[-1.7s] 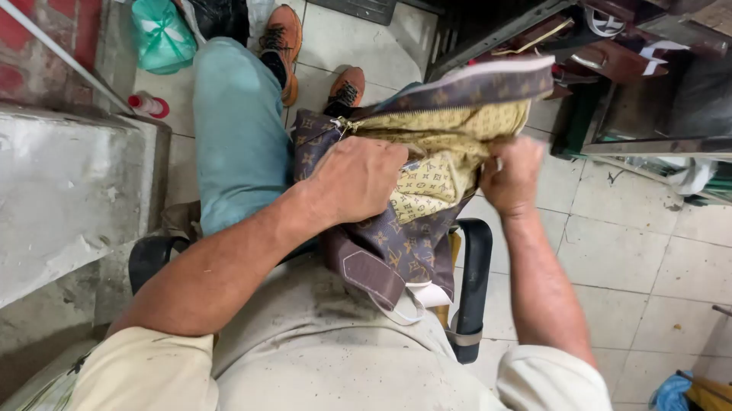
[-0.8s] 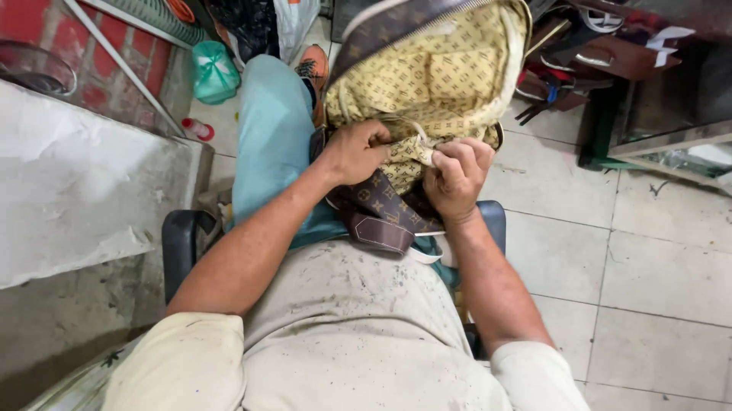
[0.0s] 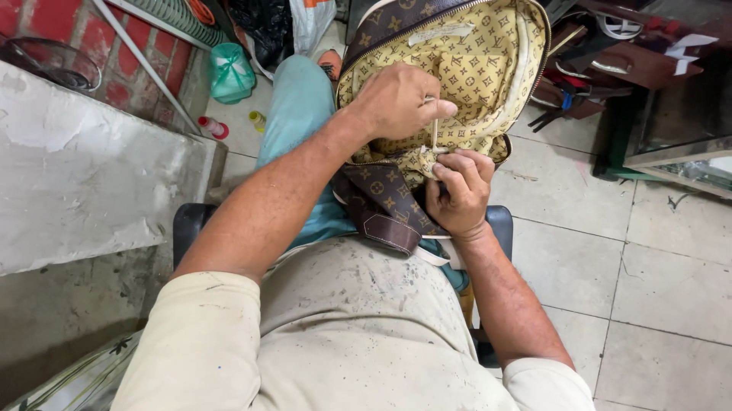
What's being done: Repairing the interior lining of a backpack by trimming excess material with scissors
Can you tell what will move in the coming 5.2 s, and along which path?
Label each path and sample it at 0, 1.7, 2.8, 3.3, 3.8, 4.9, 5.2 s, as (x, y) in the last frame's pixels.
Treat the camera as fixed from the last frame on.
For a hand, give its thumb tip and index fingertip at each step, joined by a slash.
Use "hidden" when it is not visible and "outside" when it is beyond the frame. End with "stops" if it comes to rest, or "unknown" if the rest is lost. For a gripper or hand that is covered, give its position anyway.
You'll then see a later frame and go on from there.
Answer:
brown monogram backpack with yellow lining: (440, 126) (425, 89) (431, 86) (428, 88) (426, 92) (419, 134) (423, 138)
orange-handled scissors: hidden hidden (472, 150) (522, 100) hidden hidden hidden
beige fabric trim strip: (436, 126) (401, 98) (406, 107) (391, 97) (395, 76) hidden hidden
left hand: (458, 106)/(422, 113) (405, 94)/(410, 94) (417, 106)/(416, 96) (398, 93)/(402, 99) (407, 112)/(403, 92) (367, 191)/(373, 137) (408, 167)/(407, 160)
right hand: (438, 172)/(436, 172) outside (484, 163)/(496, 149) (524, 120)/(534, 87) outside (449, 136)/(457, 111) (437, 161)/(449, 119)

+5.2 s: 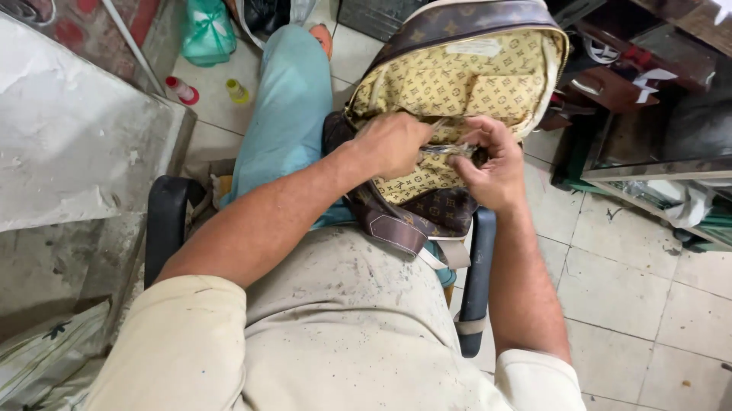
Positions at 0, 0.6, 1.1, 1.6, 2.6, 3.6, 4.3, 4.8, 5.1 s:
brown monogram backpack with yellow lining: (440, 131) (442, 132) (448, 119) (452, 122) (467, 121) (455, 100) (456, 133) stops
orange-handled scissors: hidden hidden hidden hidden hidden (663, 0) (504, 196) (507, 182) (517, 186)
left hand: (421, 159)/(418, 152) (413, 153)/(413, 152) (472, 145)/(466, 132) (473, 123)/(473, 132) (479, 155)/(497, 145) (488, 106)/(478, 120) (496, 116)/(491, 129) (495, 110)/(491, 122) (486, 90)/(482, 104)
right hand: (452, 156)/(472, 116) (456, 163)/(470, 154) (458, 179)/(467, 174) (494, 155)/(499, 148) (526, 147)/(548, 136) (615, 40)/outside (482, 228)/(512, 187) (482, 212)/(511, 173) (492, 201)/(519, 182)

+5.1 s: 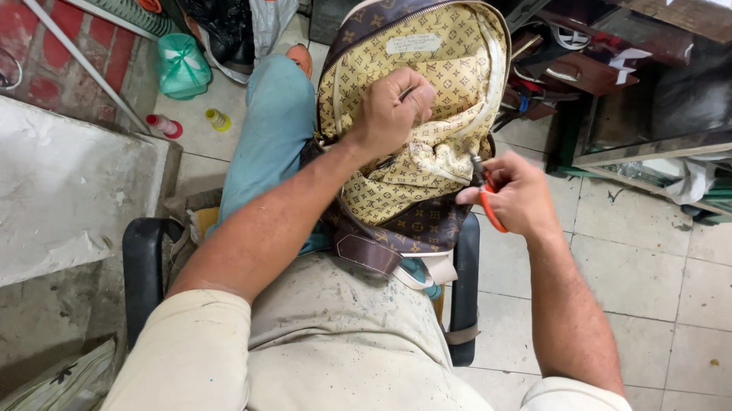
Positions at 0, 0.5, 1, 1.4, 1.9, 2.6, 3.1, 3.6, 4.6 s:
brown monogram backpack with yellow lining: (409, 137) (412, 140) (408, 143) (409, 144) (412, 143) (409, 144) (408, 147) (400, 142) (389, 155)
orange-handled scissors: (483, 183) (477, 194) (471, 183) (490, 196) (475, 202) (491, 184) (483, 179) (422, 143) (458, 175)
left hand: (431, 94)/(430, 108) (421, 138)/(417, 144) (426, 120)/(417, 137) (421, 156)/(405, 168) (441, 163)/(420, 167) (435, 132)/(438, 135) (385, 167)/(395, 152) (380, 189)/(384, 160) (355, 189)/(364, 180)
right hand: (460, 200)/(485, 179) (462, 222)/(487, 183) (476, 205)/(481, 176) (482, 223)/(501, 186) (464, 215)/(487, 193) (455, 183)/(490, 165) (445, 171)/(481, 147) (400, 161)/(411, 138) (439, 211)/(464, 164)

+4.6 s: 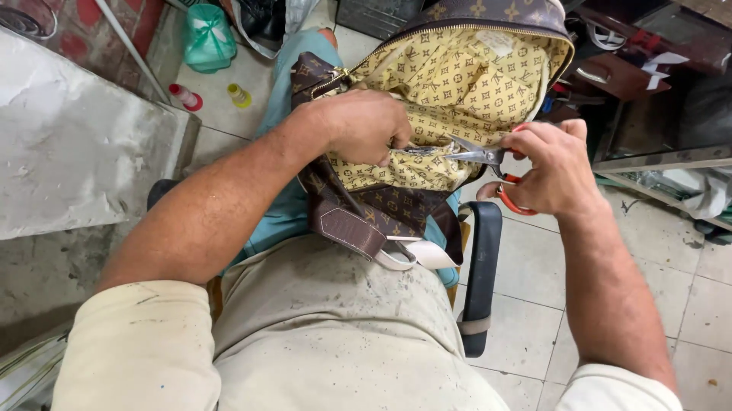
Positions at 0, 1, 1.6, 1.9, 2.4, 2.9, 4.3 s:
brown monogram backpack with yellow lining: (426, 131) (418, 128) (420, 122) (420, 122) (419, 124) (419, 126) (420, 156)
orange-handled scissors: (494, 158) (476, 144) (474, 142) (477, 141) (469, 144) (465, 142) (481, 217)
left hand: (388, 164)/(397, 156) (389, 159)/(398, 154) (385, 160)/(394, 154) (385, 159)/(394, 152) (384, 160)/(378, 151) (386, 164)/(379, 150) (404, 196)/(406, 205)
right hand: (470, 194)/(502, 147) (463, 153)/(485, 128) (486, 132)/(491, 129) (493, 131)/(495, 132) (488, 126)/(482, 129) (473, 127)/(483, 137) (466, 244)/(483, 210)

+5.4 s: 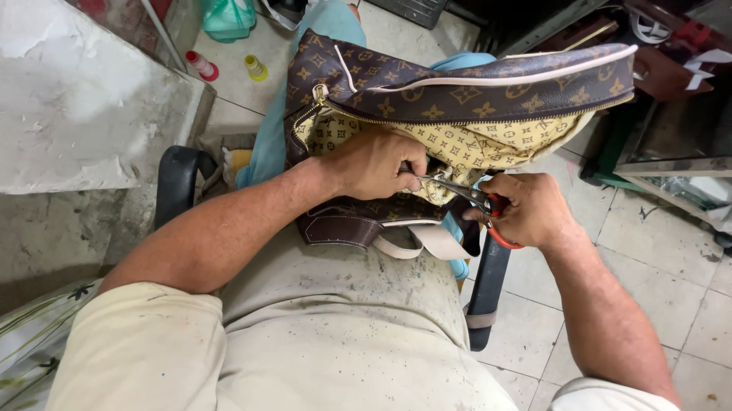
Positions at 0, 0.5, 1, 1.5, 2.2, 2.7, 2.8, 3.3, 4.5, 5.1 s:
brown monogram backpack with yellow lining: (429, 139) (431, 138) (438, 127) (405, 141) (456, 122) (443, 124) (442, 113) (446, 121) (426, 112) (417, 102)
orange-handled scissors: (480, 200) (487, 193) (458, 179) (462, 180) (516, 156) (517, 104) (517, 100) (450, 118) (504, 124) (432, 115)
left hand: (419, 186)/(417, 176) (415, 189)/(419, 154) (372, 107)/(384, 95) (296, 144)/(273, 79) (412, 117)/(401, 118) (400, 135)/(381, 127) (420, 133)/(386, 122) (415, 120)/(411, 127) (355, 145)/(351, 102) (382, 133)/(370, 122)
right hand: (466, 217)/(482, 189) (471, 215)/(489, 183) (440, 172)/(460, 157) (443, 164)/(459, 159) (470, 150)/(516, 129) (487, 105)/(517, 90) (487, 109)/(516, 92) (443, 120)/(459, 90) (456, 135)/(504, 112) (426, 128)/(434, 102)

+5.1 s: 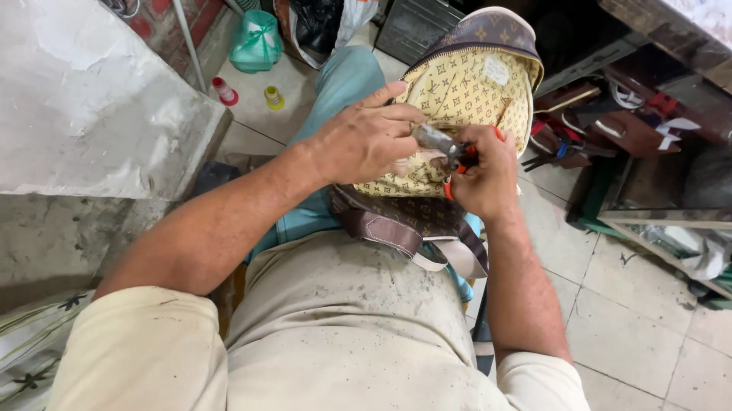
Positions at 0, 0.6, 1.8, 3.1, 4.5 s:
brown monogram backpack with yellow lining: (444, 139) (449, 148) (437, 138) (441, 162) (433, 149)
orange-handled scissors: (454, 152) (460, 173) (479, 167) (530, 223) (497, 218)
beige fabric trim strip: (426, 158) (428, 170) (325, 41) hidden hidden
left hand: (411, 162)/(401, 153) (395, 159)/(411, 159) (343, 78)/(337, 75) (427, 201)/(410, 207) (377, 193)/(370, 194)
right hand: (447, 162)/(458, 141) (434, 173)/(466, 159) (458, 169)/(487, 158) (495, 219)/(526, 210) (470, 202)/(490, 209)

